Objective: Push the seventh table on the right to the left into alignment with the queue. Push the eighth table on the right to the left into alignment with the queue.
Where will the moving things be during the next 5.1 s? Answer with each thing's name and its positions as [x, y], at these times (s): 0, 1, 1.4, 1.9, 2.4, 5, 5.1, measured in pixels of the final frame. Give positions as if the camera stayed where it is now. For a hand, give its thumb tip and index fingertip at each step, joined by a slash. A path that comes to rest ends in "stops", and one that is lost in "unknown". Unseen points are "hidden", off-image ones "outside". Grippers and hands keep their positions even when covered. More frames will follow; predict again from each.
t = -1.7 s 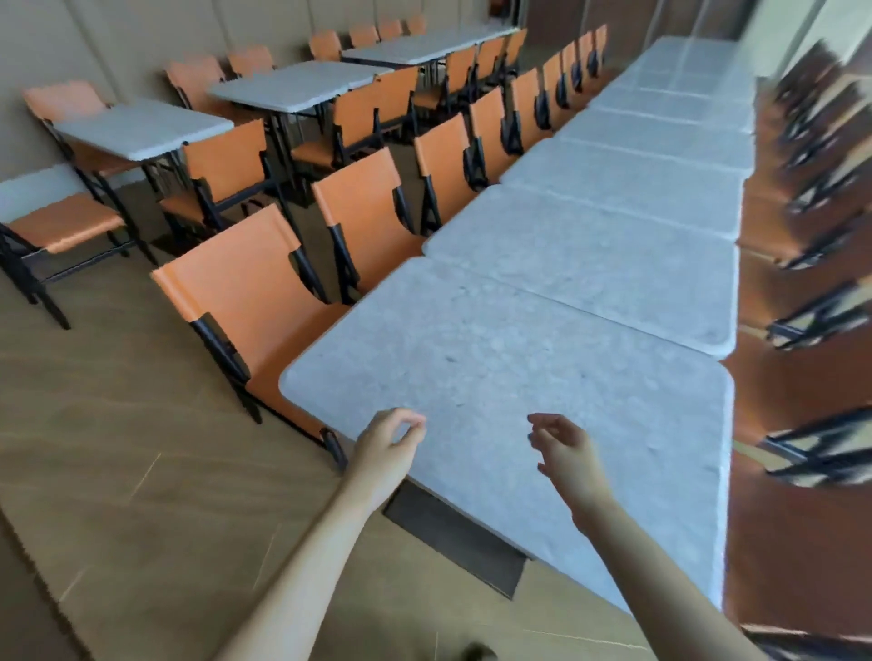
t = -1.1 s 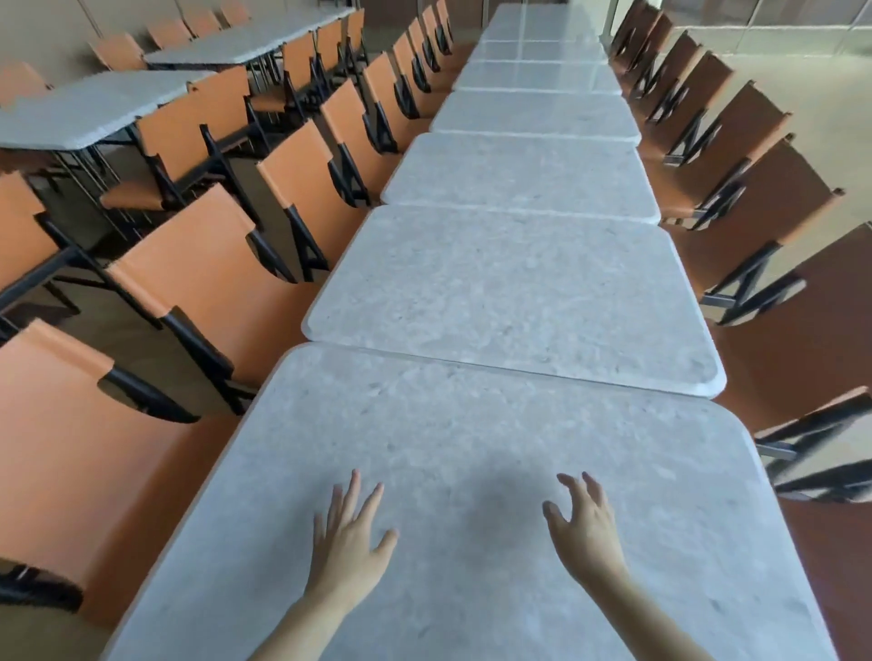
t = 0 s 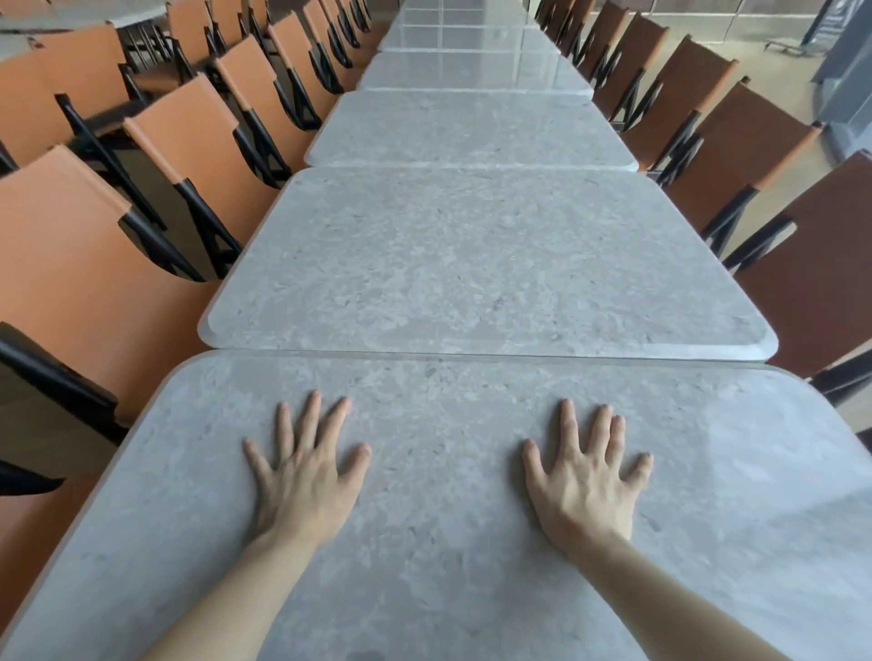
gray marble-top table: [450, 518] [442, 488] [460, 444] stops
left hand: [363, 446]/[341, 394] [364, 460]/[345, 424] [332, 215]/[351, 212] unknown
right hand: [530, 439]/[572, 399] [527, 438]/[572, 396] [513, 294]/[504, 296] unknown

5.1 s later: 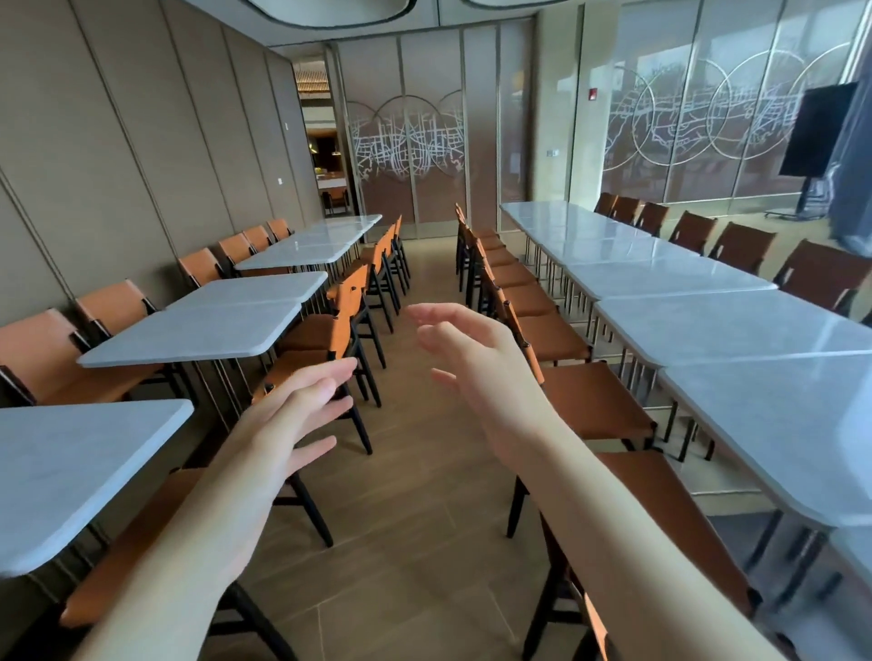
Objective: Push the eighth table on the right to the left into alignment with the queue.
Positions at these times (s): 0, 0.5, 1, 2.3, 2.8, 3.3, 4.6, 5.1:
gray marble-top table: [729, 327] [729, 327] [729, 327] [729, 327] [729, 327] [701, 343] [692, 336] [690, 330]
left hand: [348, 375]/[366, 353] [369, 239]/[393, 231] [397, 230]/[416, 228] [550, 212]/[557, 213] [594, 280]/[606, 277] [605, 323]/[634, 313] [606, 327]/[631, 314] [611, 327]/[636, 314]
right hand: [427, 330]/[404, 306] [419, 251]/[405, 239] [424, 245]/[418, 236] [568, 213]/[568, 209] [613, 273]/[620, 273] [614, 317]/[654, 328] [610, 328]/[645, 326] [614, 327]/[647, 323]

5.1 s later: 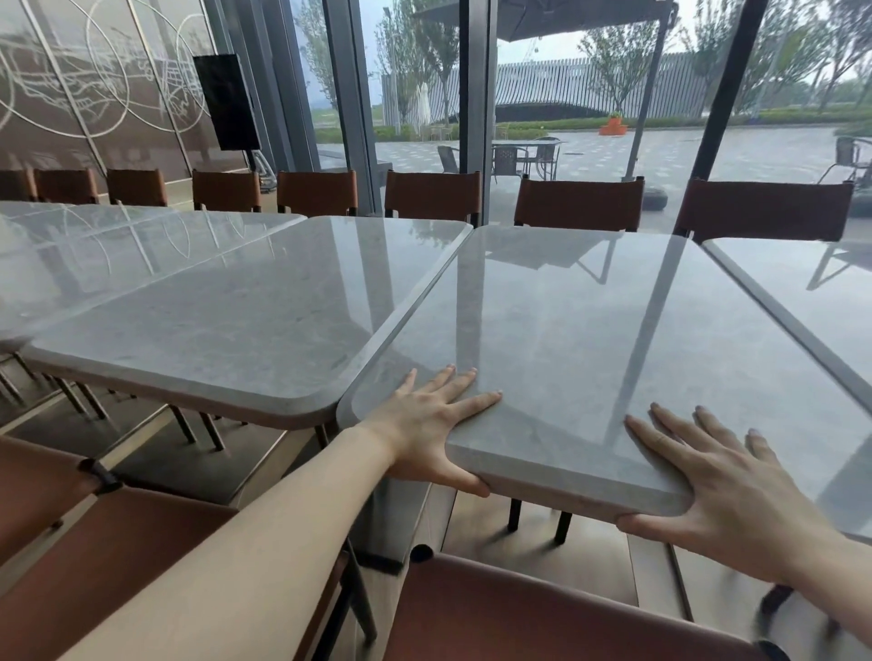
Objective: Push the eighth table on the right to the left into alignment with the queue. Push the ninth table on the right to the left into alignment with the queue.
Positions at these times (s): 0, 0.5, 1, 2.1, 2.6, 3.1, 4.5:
gray marble-top table: [606, 348] [585, 349] [600, 347] [581, 329] stops
left hand: [486, 489]/[498, 386] [485, 478]/[496, 381] [494, 425]/[499, 384] [537, 462]/[498, 433] unknown
right hand: [631, 525]/[627, 407] [613, 511]/[622, 417] [627, 508]/[630, 402] [662, 498]/[675, 472] unknown

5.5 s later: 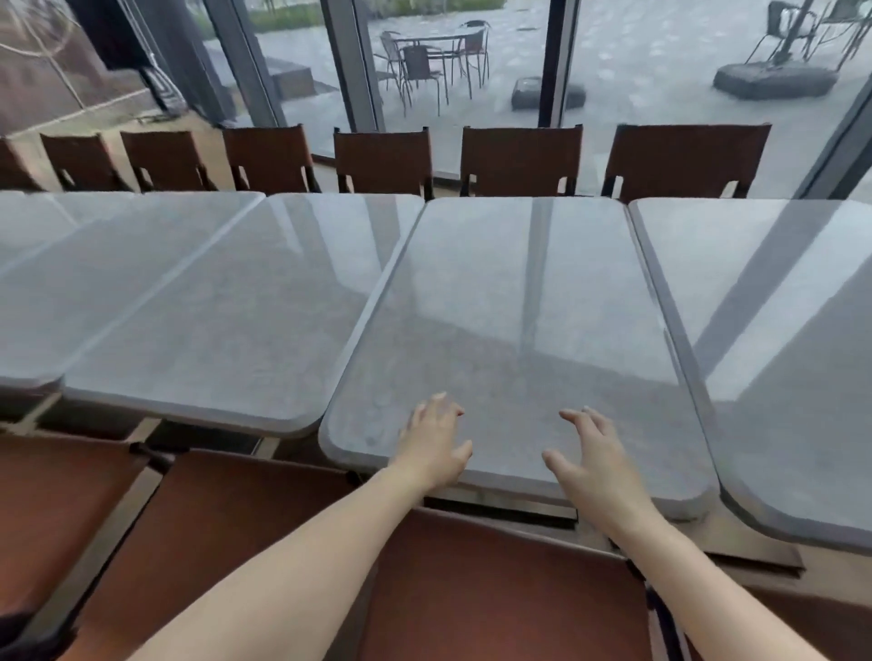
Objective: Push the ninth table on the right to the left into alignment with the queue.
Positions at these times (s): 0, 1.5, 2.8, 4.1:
gray marble-top table: [525, 334] [530, 345] [524, 333] [496, 319]
left hand: [468, 441]/[460, 409] [460, 425]/[453, 389] [464, 408]/[456, 374] [607, 476]/[617, 437]
right hand: [545, 452]/[558, 411] [507, 505]/[529, 414] [506, 482]/[528, 399] [682, 565]/[655, 516]

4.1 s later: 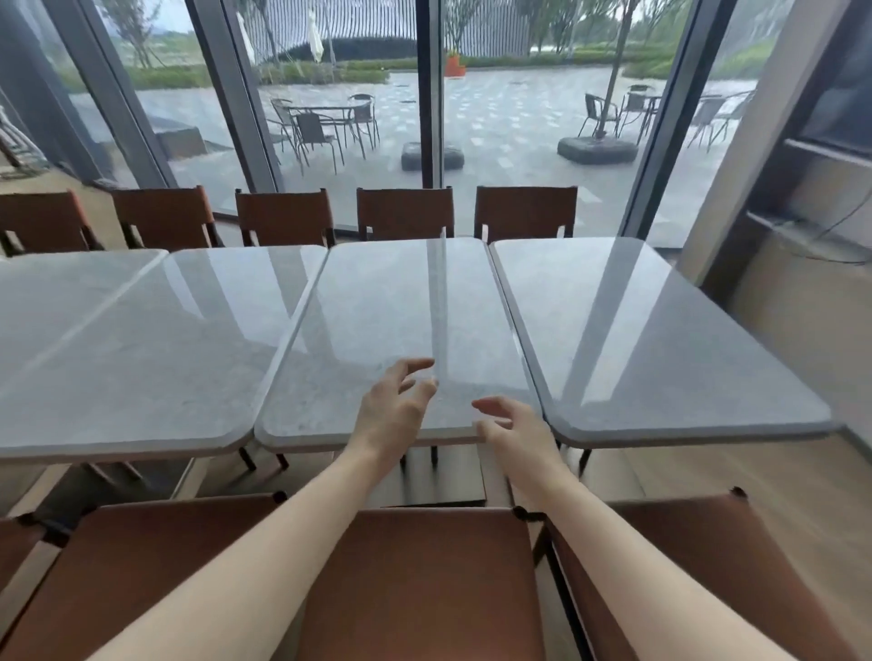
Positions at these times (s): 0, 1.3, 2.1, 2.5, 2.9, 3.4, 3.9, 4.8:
gray marble-top table: [640, 334] [640, 334] [640, 334] [640, 334] [640, 334] [651, 341] [643, 343] [622, 336]

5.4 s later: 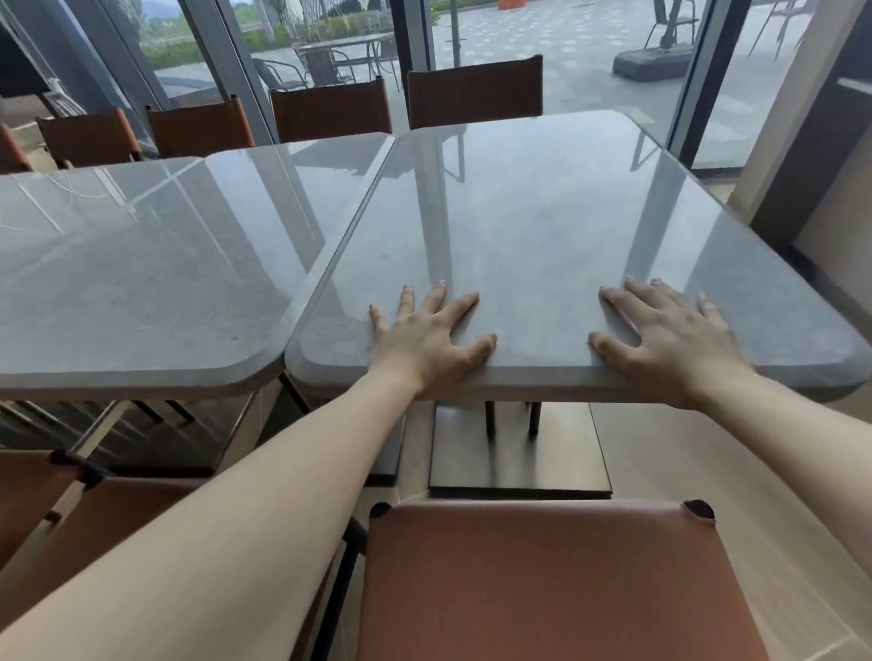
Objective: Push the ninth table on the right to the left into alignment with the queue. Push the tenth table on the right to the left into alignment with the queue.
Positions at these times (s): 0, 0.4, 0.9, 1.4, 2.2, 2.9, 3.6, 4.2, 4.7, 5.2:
left hand: [491, 333]/[475, 290] [486, 333]/[469, 296] [479, 337]/[473, 317] unknown
right hand: [591, 327]/[604, 290] [595, 330]/[610, 291] [634, 381]/[637, 385] unknown

